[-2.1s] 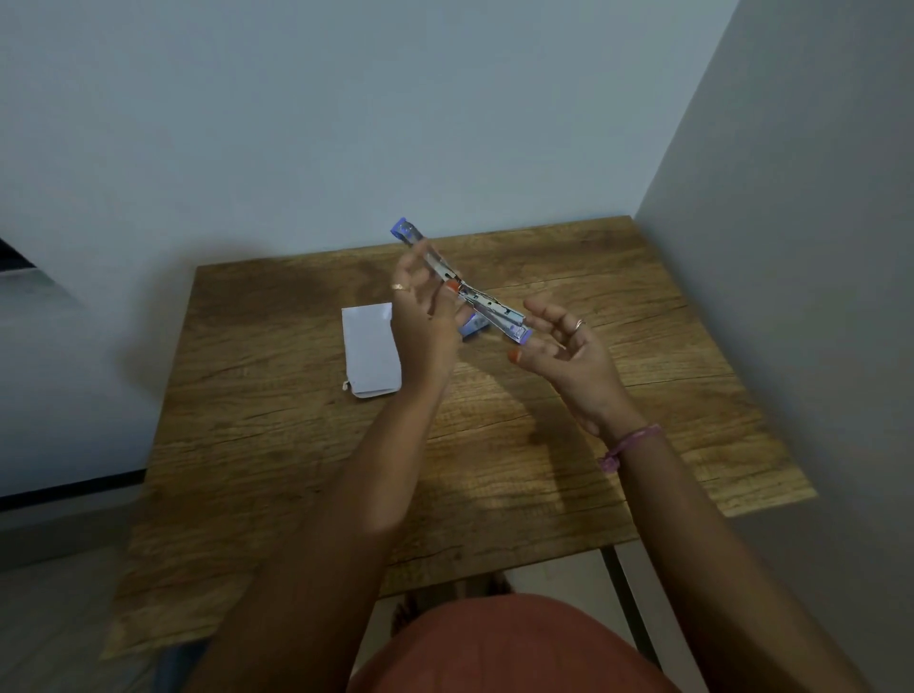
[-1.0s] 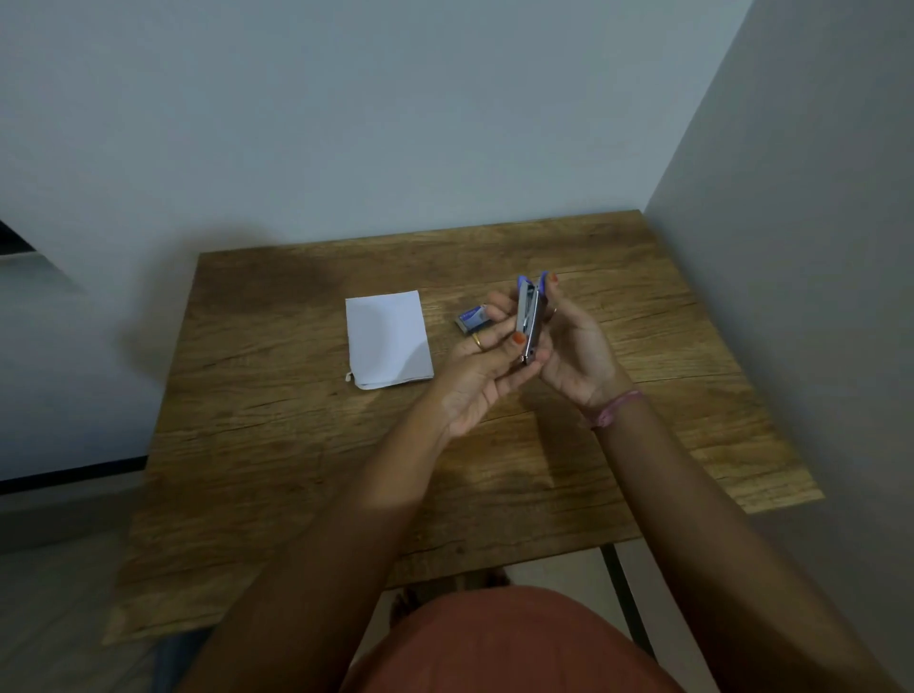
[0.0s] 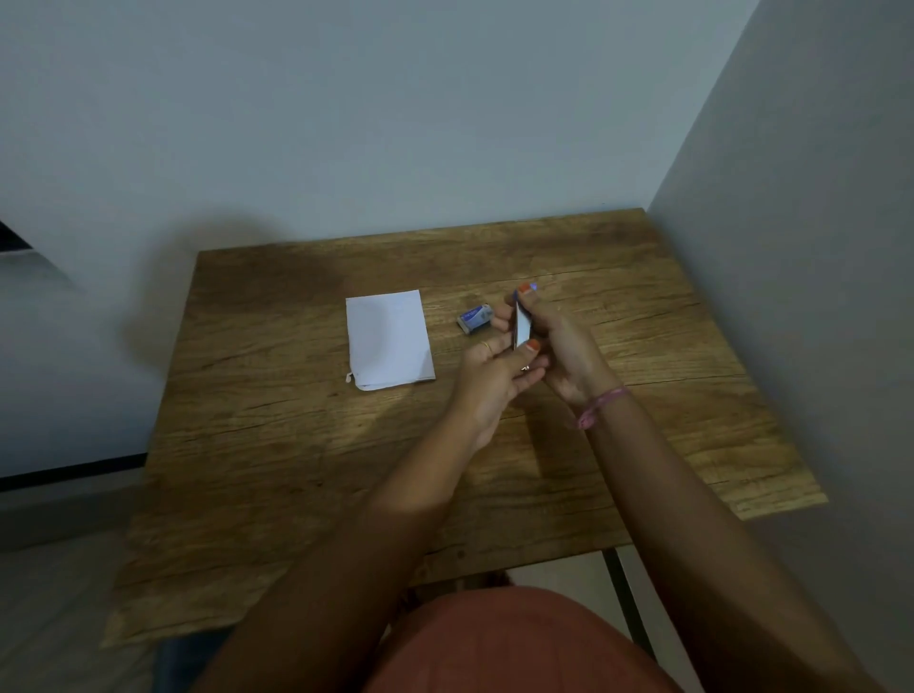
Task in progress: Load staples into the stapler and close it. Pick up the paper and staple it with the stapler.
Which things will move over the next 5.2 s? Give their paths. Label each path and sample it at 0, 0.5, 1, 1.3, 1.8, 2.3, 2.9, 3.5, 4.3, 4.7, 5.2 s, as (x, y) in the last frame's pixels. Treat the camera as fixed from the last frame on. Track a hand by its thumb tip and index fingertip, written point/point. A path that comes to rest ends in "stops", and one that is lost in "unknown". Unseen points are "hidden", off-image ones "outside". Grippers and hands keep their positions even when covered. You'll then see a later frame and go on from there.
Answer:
blue and silver stapler: (523, 323) (523, 314) (545, 311) (535, 316) (536, 326) (536, 326) (536, 326) (536, 326) (538, 344) (543, 351) (550, 351)
white folded paper: (390, 339) (390, 339) (390, 339) (367, 341) (354, 336) (372, 293) (432, 268) (409, 289) (415, 286) (445, 260) (482, 262)
left hand: (534, 348)/(541, 333) (530, 352)/(535, 341) (413, 348)/(415, 335) (357, 353)/(346, 339) (371, 361)/(362, 336) (364, 346)/(351, 331) (427, 335)/(422, 306) (402, 332)/(398, 300) (414, 332)/(397, 303) (441, 308)/(424, 275) (458, 308)/(447, 268)
right hand: (518, 290)/(503, 301) (515, 327)/(517, 335) (535, 317)/(546, 328) (526, 323)/(543, 340) (411, 345)/(428, 346) (445, 322)/(446, 320) (482, 312)/(478, 304) (564, 310)/(558, 311) (532, 356)/(524, 354) (515, 358)/(508, 337) (562, 307)/(521, 318)

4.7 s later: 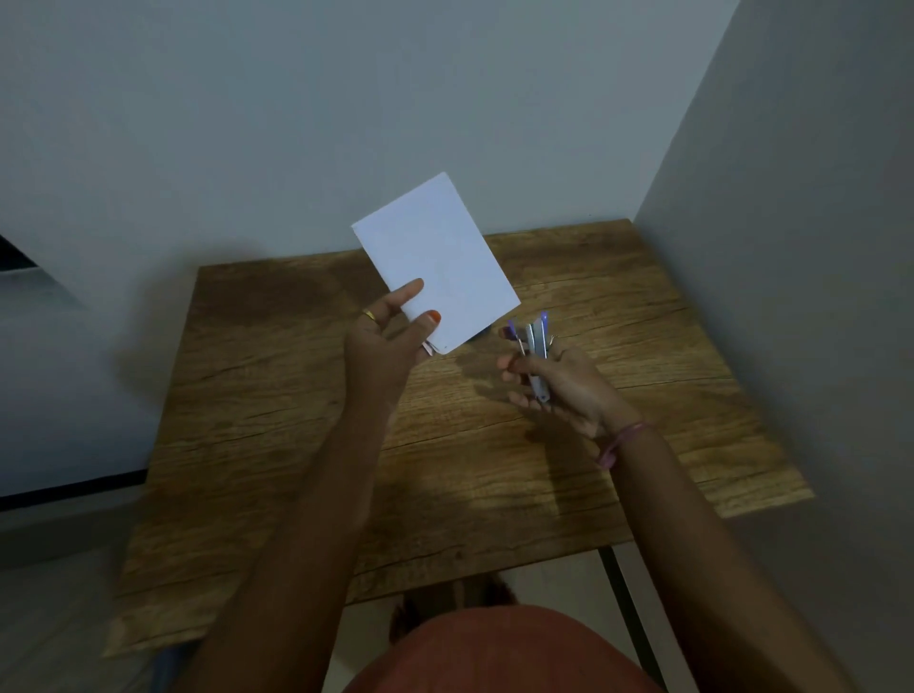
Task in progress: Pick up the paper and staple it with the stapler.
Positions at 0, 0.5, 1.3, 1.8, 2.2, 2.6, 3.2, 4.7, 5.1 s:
blue and silver stapler: (534, 354) (541, 353) (548, 359) (537, 351) (538, 352) (555, 343) (527, 354) stops
white folded paper: (437, 263) (464, 257) (493, 266) (486, 251) (492, 250) (494, 246) (501, 243) (465, 272) (461, 282)
left hand: (436, 314)/(420, 284) (452, 315)/(441, 276) (481, 319)/(423, 237) (556, 329)/(534, 306) (552, 323)/(533, 305) (464, 298)/(470, 289) (477, 302)/(476, 289) (430, 283)/(430, 269) (432, 309)/(420, 299)
right hand: (509, 363)/(501, 342) (551, 311)/(513, 324) (548, 320)/(534, 327) (534, 310)/(515, 318) (527, 308)/(519, 318) (543, 297)/(534, 308) (518, 309)/(501, 313) (499, 321)/(492, 329) (522, 312)/(511, 334)

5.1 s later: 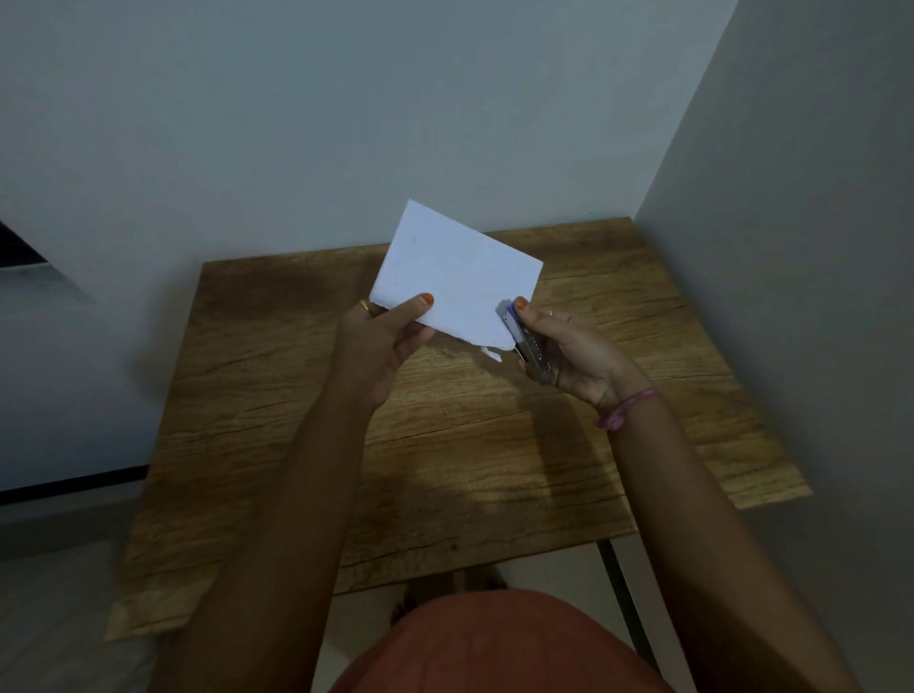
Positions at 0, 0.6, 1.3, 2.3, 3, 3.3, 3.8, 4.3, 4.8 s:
blue and silver stapler: (526, 342) (526, 350) (547, 368) stops
white folded paper: (457, 276) (449, 305) (482, 299) (492, 299) (490, 248) (505, 249) (530, 246) (537, 211) (523, 220)
left hand: (428, 302)/(417, 293) (417, 308)/(409, 295) (453, 295)/(460, 288) (438, 268)/(460, 258) (521, 310)/(515, 296) (517, 314)/(506, 299) (507, 311)/(494, 298) (523, 289)/(515, 283) (500, 285)/(498, 280)
right hand: (516, 305)/(506, 327) (504, 360)/(524, 341) (517, 309)/(507, 293) (542, 296)/(538, 306) (545, 265)/(524, 264) (557, 264)/(536, 241) (544, 305)/(544, 297) (511, 269)/(512, 277) (518, 254)/(523, 266)

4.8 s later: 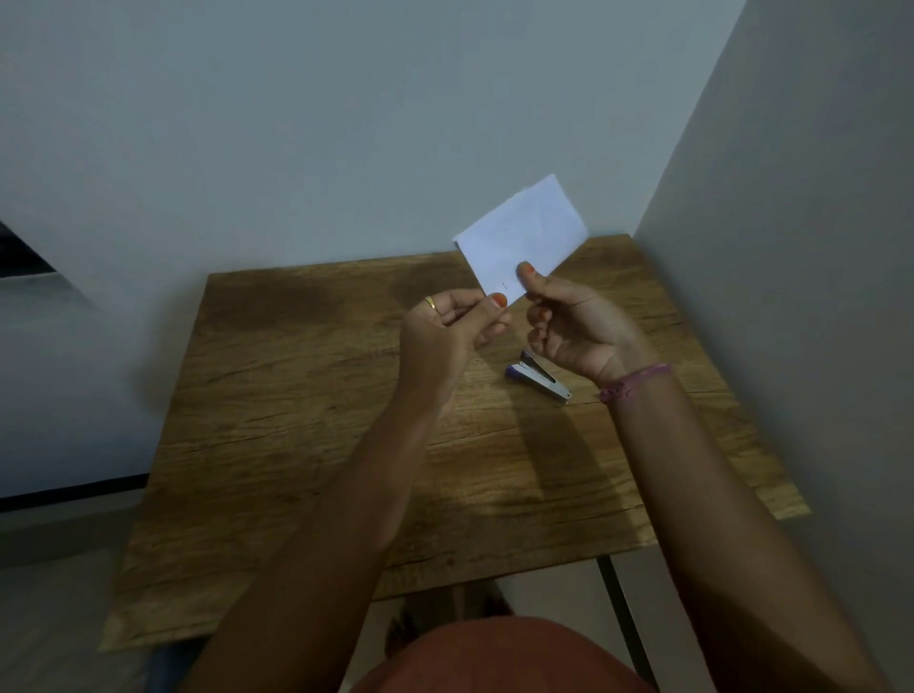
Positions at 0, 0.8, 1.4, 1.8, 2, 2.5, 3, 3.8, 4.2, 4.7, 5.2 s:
blue and silver stapler: (540, 377) (523, 369) (507, 341) (508, 337) (507, 337) (496, 338) (496, 341) (498, 336) (493, 335) (484, 338) (480, 342)
white folded paper: (521, 240) (458, 276) (484, 257) (499, 267) (497, 269) (484, 269) (483, 268) (487, 262) (483, 265) (473, 271) (473, 273)
left hand: (499, 302)/(497, 298) (445, 332)/(440, 331) (466, 312)/(467, 312) (471, 317)/(469, 316) (471, 319)/(470, 319) (510, 316)/(497, 301) (510, 300)/(499, 295) (491, 293)/(498, 286) (463, 291)/(494, 298) (452, 298)/(476, 303) (451, 297)/(471, 298)
right hand: (517, 273)/(522, 284) (503, 379)/(516, 357) (513, 313)/(489, 316) (516, 296)/(490, 307) (513, 295)/(487, 309) (494, 292)/(469, 308) (483, 297)/(467, 300) (492, 283)/(468, 295) (492, 290)/(465, 306) (479, 285)/(455, 300) (475, 289)/(454, 307)

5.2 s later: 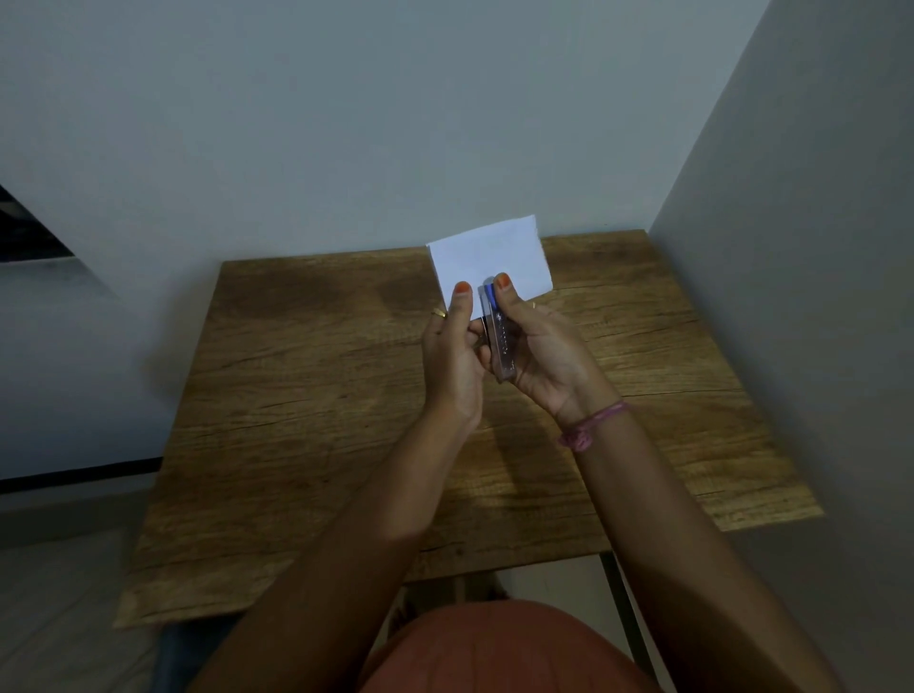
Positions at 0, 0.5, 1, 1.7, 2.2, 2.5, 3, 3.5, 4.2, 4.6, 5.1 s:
blue and silver stapler: (498, 332) (497, 338) (501, 322) (513, 321) (509, 332) (508, 333) (509, 331) (509, 326) (539, 329) (533, 329) (532, 324)
white folded paper: (490, 263) (489, 264) (470, 259) (476, 262) (471, 271) (475, 271) (475, 270) (460, 275) (416, 339) stops
left hand: (467, 287)/(487, 289) (509, 289)/(490, 286) (457, 284)/(479, 276) (460, 280)/(470, 268) (518, 287)/(495, 275) (515, 287)/(492, 271) (506, 293)/(492, 277) (472, 310)/(468, 306) (400, 340)/(370, 322) (396, 351)/(396, 335) (418, 349)/(403, 325)
right hand: (492, 279)/(470, 297) (483, 285)/(468, 282) (504, 270)/(476, 284) (521, 270)/(491, 283) (505, 280)/(484, 295) (502, 284)/(485, 291) (504, 278)/(486, 286) (523, 270)/(486, 302) (532, 340)/(557, 323) (526, 331)/(542, 322) (523, 327)/(546, 314)

